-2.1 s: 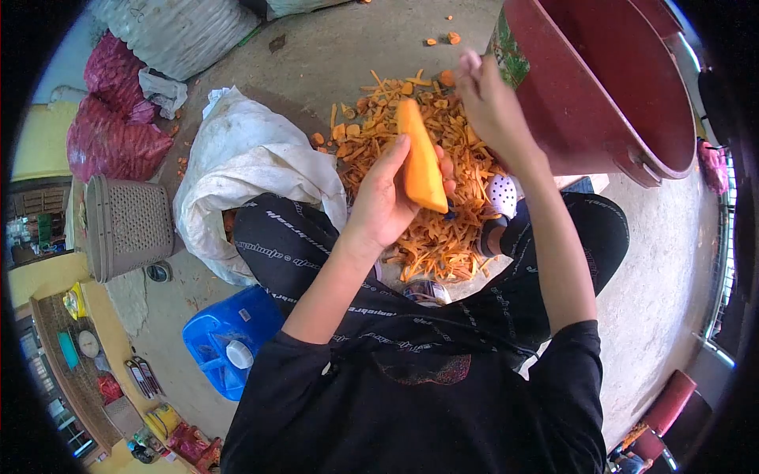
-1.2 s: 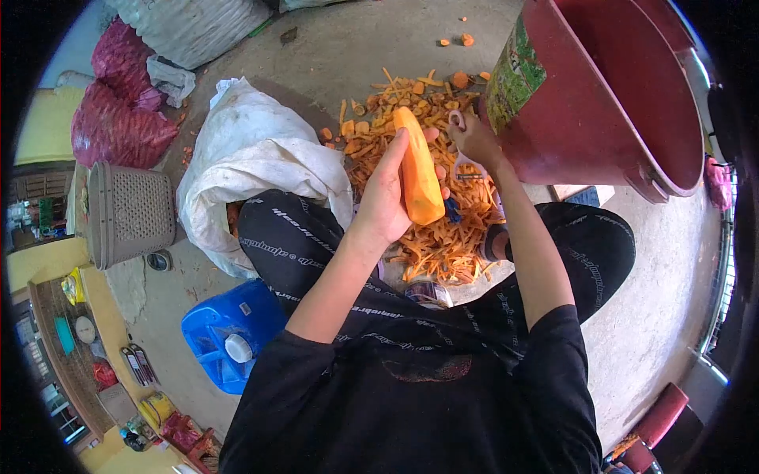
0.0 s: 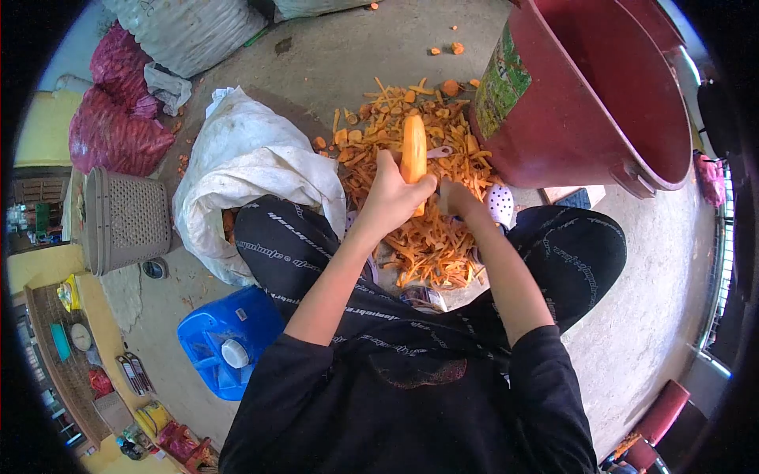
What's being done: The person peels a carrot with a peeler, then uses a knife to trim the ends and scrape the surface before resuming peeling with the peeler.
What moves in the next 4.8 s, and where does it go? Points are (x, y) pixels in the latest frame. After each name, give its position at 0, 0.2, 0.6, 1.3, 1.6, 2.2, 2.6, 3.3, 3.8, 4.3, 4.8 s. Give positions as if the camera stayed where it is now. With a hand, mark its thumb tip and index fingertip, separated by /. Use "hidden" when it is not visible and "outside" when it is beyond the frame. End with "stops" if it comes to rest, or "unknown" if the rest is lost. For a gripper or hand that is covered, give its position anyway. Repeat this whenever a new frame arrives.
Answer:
peeled carrot: (414, 160) (423, 162) (425, 170) (446, 175) (432, 163) (423, 166) (429, 175) (400, 168) (436, 172) (492, 140) hidden
blue-handled knife: (481, 215) (489, 216) (484, 183) (530, 141) (500, 154) (445, 186) (441, 184) (448, 176) (471, 181) (517, 394) (648, 106)
left hand: (433, 171)/(412, 156) (430, 174)/(413, 167) (422, 186)/(406, 166) (455, 202)/(440, 178) (433, 183)/(419, 157) (416, 188)/(404, 171) (428, 191)/(418, 176) (422, 160)/(415, 163) (396, 155)/(407, 164) (372, 144)/(380, 151) (363, 141)/(369, 145)
right hand: (436, 196)/(442, 190) (468, 184)/(468, 181) (476, 171)/(475, 179) (498, 125)/(506, 129) (479, 150)/(479, 152) (439, 195)/(453, 197) (440, 209)/(446, 203) (422, 189)/(431, 181) (433, 187)/(452, 172) (520, 145)/(513, 137) (643, 102)/(654, 101)

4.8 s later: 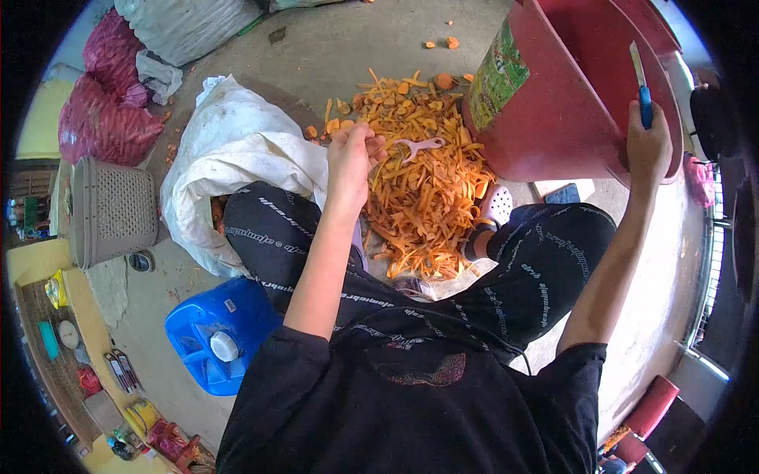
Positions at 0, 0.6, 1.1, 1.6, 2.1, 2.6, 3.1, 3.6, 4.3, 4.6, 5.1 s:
large thick carrot: hidden hidden hidden hidden (210, 240) (198, 205) (423, 165) (425, 168) (422, 174) (404, 184) (396, 161)
blue-handled knife: (644, 101) (572, 129) (470, 161) (468, 164) (461, 160) (482, 142) (482, 134) (454, 154) (442, 173) (490, 203) (448, 156)
left hand: (362, 125)/(367, 130) (164, 173)/(162, 163) (247, 227)/(248, 228) (261, 193)/(260, 195) (208, 253)/(218, 240) (156, 235)/(209, 181) (431, 182)/(424, 159) (436, 183)/(428, 165) (431, 200)/(428, 185) (423, 165)/(419, 152) (381, 140)/(395, 138)
right hand: (638, 99)/(648, 99) (558, 127)/(576, 104) (465, 168)/(477, 154) (459, 167)/(473, 152) (455, 163)/(467, 148) (483, 136)/(472, 144) (458, 146)/(481, 143) (427, 183)/(465, 156) (422, 184)/(456, 175) (451, 158)/(452, 184) (414, 189)/(455, 158)

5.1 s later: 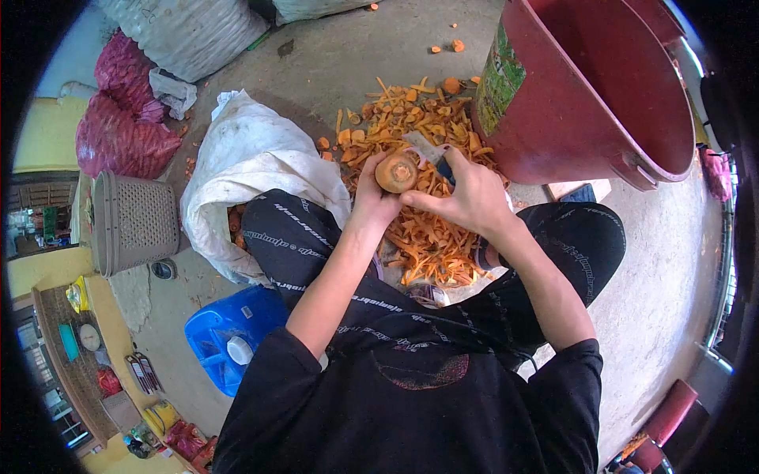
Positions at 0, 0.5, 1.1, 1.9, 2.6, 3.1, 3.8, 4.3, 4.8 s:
large thick carrot: (397, 172) (402, 171) (398, 173) (389, 166) (385, 172) (385, 174) (398, 154) (404, 175) (410, 176)
pink Y-shaped peeler: (430, 152) (430, 152) (430, 152) (430, 152) (430, 152) (430, 152) (431, 154) (468, 149) (476, 149)
blue-handled knife: (442, 166) (430, 161) (419, 165) (412, 174) (465, 201) (457, 194) (471, 198) (481, 200) (481, 200)
left hand: (381, 152)/(395, 149) (381, 153)/(400, 150) (375, 155)/(393, 151) (361, 150)/(386, 144) (363, 151)/(379, 144) (368, 150)/(382, 152) (375, 142)/(395, 147) (398, 147)/(407, 157) (398, 149)/(421, 151)
right hand: (408, 201)/(451, 167) (397, 196)/(444, 169) (396, 196)/(436, 177) (398, 182)/(432, 191) (441, 139)/(447, 157) (448, 197)/(454, 192) (422, 150)/(457, 146) (456, 129)/(475, 111) (478, 108)/(470, 104)

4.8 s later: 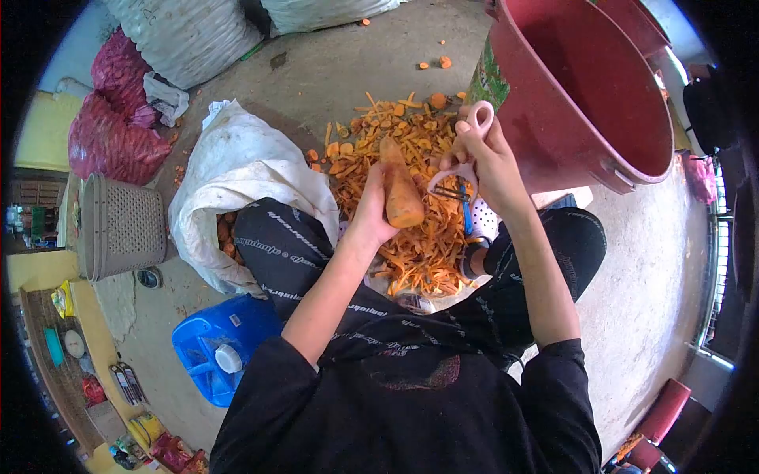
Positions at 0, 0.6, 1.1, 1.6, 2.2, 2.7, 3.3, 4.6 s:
large thick carrot: (400, 185) (400, 185) (400, 185) (426, 208) (419, 202) (396, 183) stops
pink Y-shaped peeler: (464, 158) (431, 173) (432, 175) (438, 153) (462, 100) (437, 173) (423, 178) (429, 179)
left hand: (389, 159)/(411, 162) (388, 162)/(420, 165) (381, 169)/(413, 168) (405, 177)/(434, 176) (416, 188)/(432, 201) (377, 166)/(409, 169) (375, 173)/(404, 172) (375, 174)/(405, 170)
right hand: (465, 120)/(458, 117) (435, 131)/(437, 139) (436, 130)/(439, 138) (435, 115)/(440, 122) (453, 85)/(462, 82) (442, 130)/(439, 141) (425, 136)/(425, 145) (434, 139)/(433, 145)

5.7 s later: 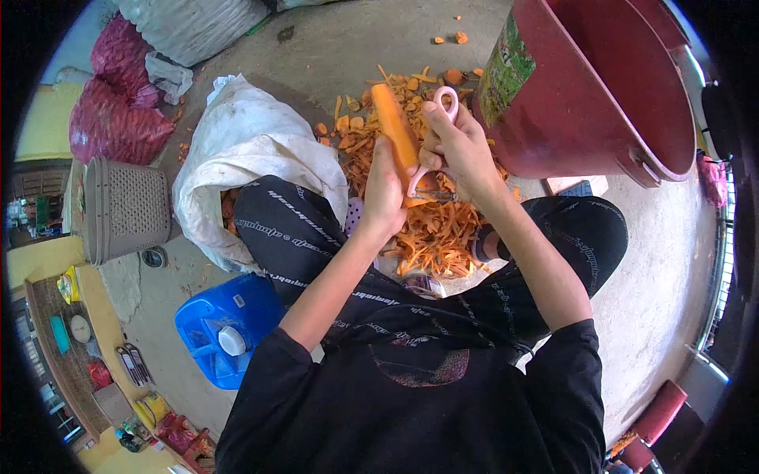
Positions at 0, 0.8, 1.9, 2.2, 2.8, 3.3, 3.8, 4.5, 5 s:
large thick carrot: (398, 140) (454, 188) (407, 156) (415, 167) (435, 177) (434, 178) (418, 159) (419, 159) (448, 180)
pink Y-shaped peeler: (436, 148) (486, 82) (445, 164) (455, 138) (463, 108) (471, 60) (460, 158) (454, 138) (473, 78)
left hand: (382, 138)/(414, 136) (445, 176)/(459, 182) (388, 149)/(420, 150) (399, 153)/(428, 154) (416, 159)/(441, 167) (423, 166)/(442, 173) (399, 148)/(430, 145) (402, 147)/(431, 145) (428, 168)/(456, 179)
right hand: (431, 106)/(433, 118) (486, 54)/(491, 60) (451, 127)/(453, 132) (460, 100)/(465, 108) (468, 69)/(462, 77) (463, 58)/(478, 55) (472, 107)/(467, 122) (453, 97)/(457, 109) (466, 60)/(472, 62)

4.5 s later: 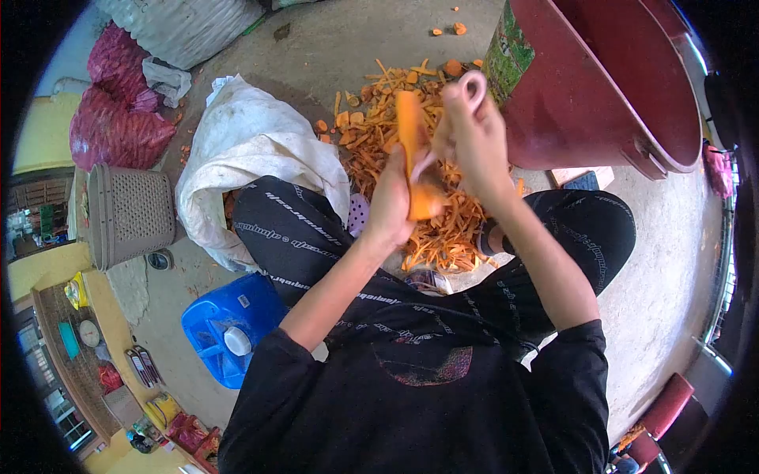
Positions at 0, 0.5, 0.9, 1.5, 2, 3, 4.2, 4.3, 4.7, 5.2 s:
large thick carrot: (416, 155) (446, 176) (420, 158) (413, 153) (435, 180) (410, 155) (437, 176) (441, 178) (416, 157) (415, 151)
pink Y-shaped peeler: (451, 133) (471, 69) (478, 89) (446, 157) (456, 98) (443, 158) (474, 80) (481, 76) (479, 95) (438, 163)
left hand: (398, 144)/(428, 139) (425, 164)/(455, 175) (402, 140)/(427, 145) (393, 143)/(425, 145) (410, 155)/(445, 170) (388, 145)/(419, 141) (416, 161)/(453, 175) (417, 162)/(452, 176) (392, 143)/(424, 147) (394, 150)/(423, 147)
right hand: (448, 90)/(453, 102) (462, 51)/(469, 53) (486, 48)/(480, 52) (450, 112)/(451, 117) (456, 53)/(454, 67) (444, 112)/(447, 120) (478, 42)/(481, 57) (478, 44)/(482, 56) (489, 56)/(489, 65) (435, 119)/(441, 125)

